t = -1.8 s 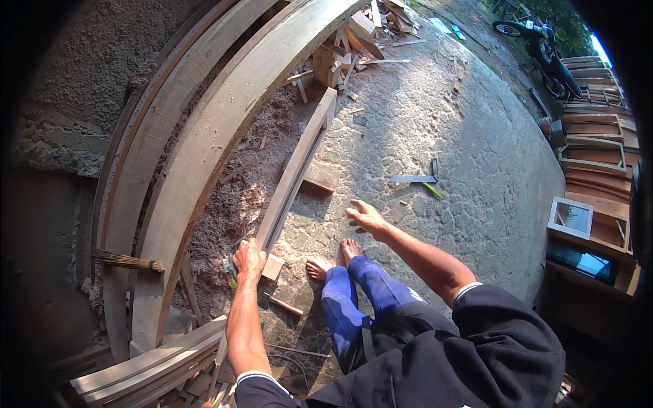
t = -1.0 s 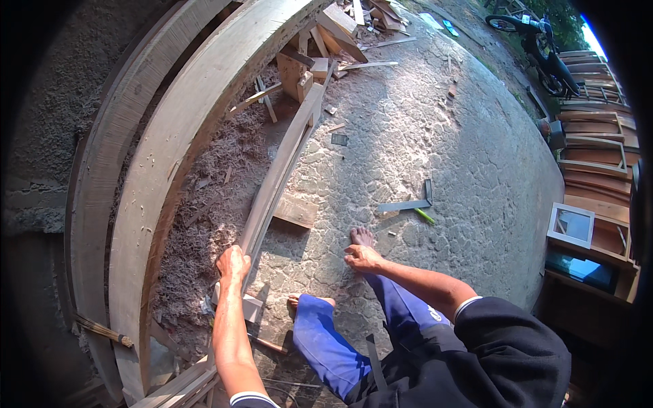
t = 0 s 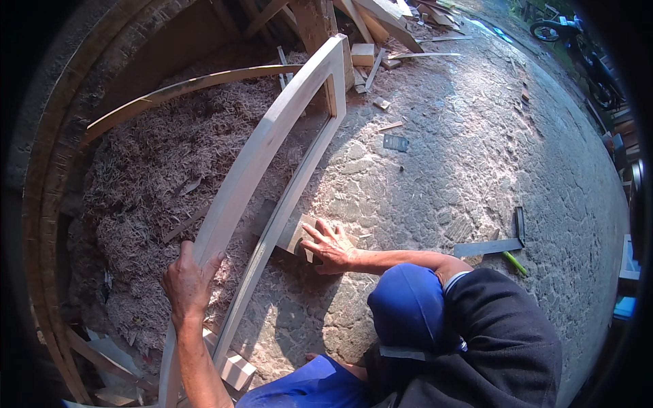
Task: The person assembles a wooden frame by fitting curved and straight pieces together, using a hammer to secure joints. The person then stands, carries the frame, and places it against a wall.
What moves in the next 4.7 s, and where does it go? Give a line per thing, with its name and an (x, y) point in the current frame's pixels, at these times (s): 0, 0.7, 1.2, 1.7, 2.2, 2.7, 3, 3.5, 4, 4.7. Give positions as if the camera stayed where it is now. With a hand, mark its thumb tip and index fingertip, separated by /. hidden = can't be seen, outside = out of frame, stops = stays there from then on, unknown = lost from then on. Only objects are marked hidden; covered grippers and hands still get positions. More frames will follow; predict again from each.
long wooden frame: (237, 194) (229, 165) (223, 195) (233, 243) (248, 178) (234, 169) (208, 212) (205, 221) (211, 204) (199, 219)
long pale wooden rail: (271, 235) (272, 218) (277, 227) (277, 250) (282, 233) (271, 235) (274, 236) (270, 244) (278, 227) (271, 230)
wide flat wooden block: (291, 231) (332, 163) (338, 163) (346, 164) (354, 166) stops
small pale wooden block: (231, 365) (231, 365) (231, 365) (231, 365) (219, 352) (223, 356) stops
left hand: (222, 255)/(196, 252) (235, 213)/(209, 210) (195, 278)/(175, 272) (201, 382)/(185, 400) (244, 364)/(235, 372) (207, 375)/(205, 383) (152, 393)/(153, 382) (143, 378)/(148, 372) (167, 383)/(174, 374) (154, 350)/(155, 349)
right hand: (322, 268)/(307, 243) (356, 188)/(348, 167) (368, 186)/(354, 166) (233, 243)/(203, 222) (201, 272)/(195, 242) (192, 263)/(179, 238) (192, 229)/(175, 215) (194, 223)/(171, 209) (193, 230)/(175, 215) (489, 234)/(490, 228)

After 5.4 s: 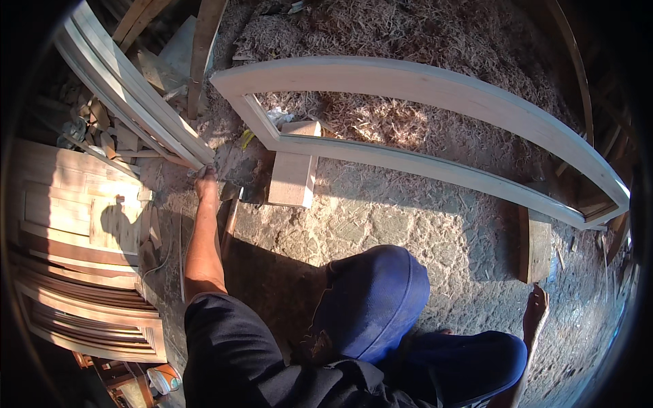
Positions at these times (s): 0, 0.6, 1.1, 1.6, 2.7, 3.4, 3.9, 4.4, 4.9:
long wooden frame: (428, 87) (428, 87) (428, 87) (428, 87) (412, 86) (415, 101) (425, 106) (469, 93) (504, 96)
long pale wooden rail: (434, 169) (434, 169) (434, 169) (434, 169) (437, 176) (433, 179) (438, 181) (457, 169) (474, 168)
hatchet with wooden handle: (232, 216) (230, 207) (267, 191) (293, 171) (283, 162) (291, 162) (297, 164) (357, 196) (478, 240)
left hand: (210, 165)/(214, 165) (247, 222)/(243, 226) (303, 225)/(323, 234) (208, 98)/(232, 89) (207, 83)/(232, 79) (207, 95)/(228, 89) (202, 99)/(220, 93) (248, 83)/(235, 79) (267, 71)/(244, 53)
right hand: (533, 295)/(535, 287) (412, 215)/(407, 205) (288, 209)/(295, 206) (320, 186)/(326, 165) (305, 172)/(312, 156) (315, 181)/(316, 164) (318, 181)/(320, 165) (361, 195)/(355, 181) (464, 240)/(471, 229)

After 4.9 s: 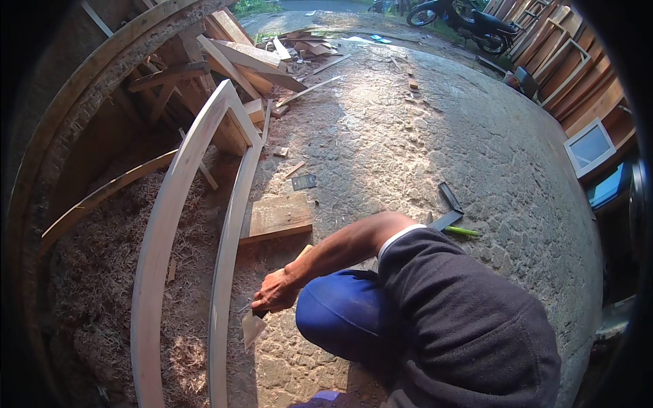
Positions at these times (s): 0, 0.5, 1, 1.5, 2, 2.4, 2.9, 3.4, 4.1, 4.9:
long wooden frame: (158, 240) (158, 237) (163, 222) (157, 220) (171, 214) (186, 213) (190, 202) (182, 195) (191, 204) (191, 201)
long pale wooden rail: (223, 275) (223, 271) (224, 272) (225, 262) (236, 262) (248, 257) (245, 262) (244, 258) (251, 265) (244, 261)
wide flat wooden block: (276, 218) (276, 218) (276, 218) (264, 220) (278, 180) (283, 182) stops
hatchet with wooden handle: (265, 309) (298, 250) (308, 246) (331, 274) (331, 274) (327, 279) (318, 240) (300, 180) (295, 185) (297, 190)
left hand: outside (167, 274)/(142, 266) (182, 232)/(156, 235) (176, 235)/(149, 241) (189, 240)/(160, 242) (200, 237)/(173, 237) (221, 188)/(193, 191) (214, 186)/(184, 190) (223, 196)/(196, 197) (219, 199)/(191, 200)
right hand: (273, 313)/(262, 306) (293, 259)/(294, 247) (316, 259)/(316, 249) (298, 241)/(274, 214) (304, 207)/(296, 179) (349, 284)/(339, 272) (317, 258)/(314, 250) (294, 191)/(301, 176) (293, 200)/(299, 182) (299, 207)/(303, 192)

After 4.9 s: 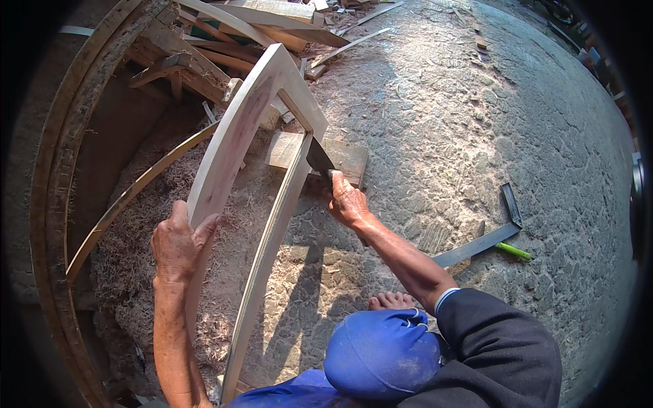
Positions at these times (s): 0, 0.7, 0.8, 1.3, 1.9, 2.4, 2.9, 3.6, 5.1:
long wooden frame: (209, 194) (215, 201) (211, 199) (216, 192) (212, 199) (212, 199) (217, 199) (188, 338) (102, 323)
long pale wooden rail: (265, 255) (265, 265) (264, 268) (264, 264) (261, 270) (266, 266) (262, 271) (229, 331) hidden
hatchet with wooden handle: (330, 175) (329, 176) (332, 178) (333, 179) (333, 181) (332, 193) (343, 198) (362, 229) (362, 229)
left hand: (217, 217)/(190, 220) (224, 217)/(196, 216) (220, 215)/(193, 214) (219, 214)/(192, 214) (218, 218)/(191, 217) (218, 219)/(191, 221) (224, 224)/(198, 222) (206, 294)/(184, 294) unknown
right hand: (330, 194)/(336, 177) (330, 192)/(336, 177) (331, 194)/(336, 178) (333, 202)/(338, 184) (330, 198)/(336, 181) (331, 207)/(336, 189) (337, 218)/(344, 199) (234, 246)/(204, 224) unknown

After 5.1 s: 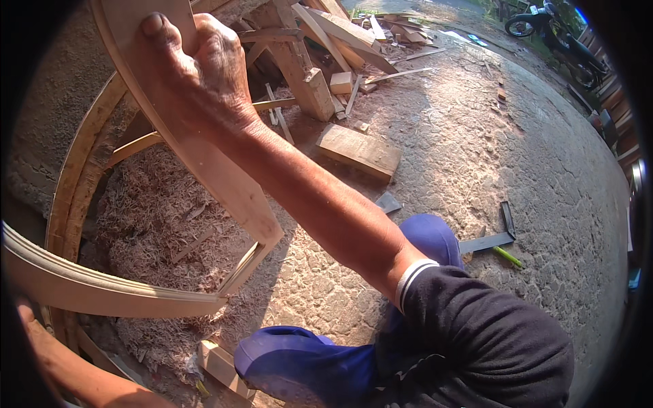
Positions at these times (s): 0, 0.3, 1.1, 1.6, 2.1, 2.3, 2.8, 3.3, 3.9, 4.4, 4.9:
long wooden frame: (199, 148) (238, 182) (284, 228) (232, 301) (296, 231) (294, 235) (266, 291) (261, 291) (260, 295) (258, 299) (259, 293)
long pale wooden rail: (71, 286) (62, 211) (246, 205) (233, 252) (244, 213) (219, 200) (102, 321) (198, 250) (171, 256) (148, 262) (137, 250)
right hand: (141, 31)/(168, 36) (243, 139)/(262, 128) (276, 236)/(280, 241) (281, 187)/(275, 186) (251, 176)/(233, 180) (223, 160)/(200, 168) (110, 111)/(102, 127) (224, 118)/(203, 121) unknown

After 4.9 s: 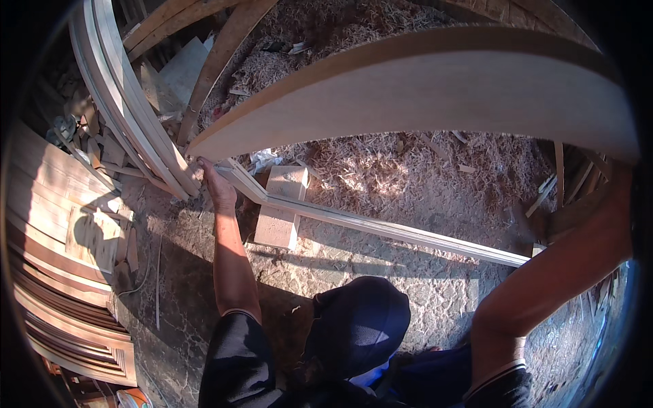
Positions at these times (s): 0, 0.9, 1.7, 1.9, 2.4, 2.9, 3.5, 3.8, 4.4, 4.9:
long wooden frame: (393, 230) (393, 232) (390, 229) (413, 235) (440, 235) (401, 235) (403, 231) (396, 230) (393, 234) (391, 233)
long pale wooden rail: (439, 87) hidden (421, 209) (425, 268) (417, 271) (390, 270) stops
left hand: (196, 162)/(206, 150) (197, 158)/(206, 149) (208, 147)/(214, 142) (209, 142)/(215, 139) (220, 135)/(210, 132) (224, 141)/(213, 135) (232, 135)/(228, 135) (236, 136)/(227, 134) (289, 159)/(294, 129) (286, 147)/(291, 117)

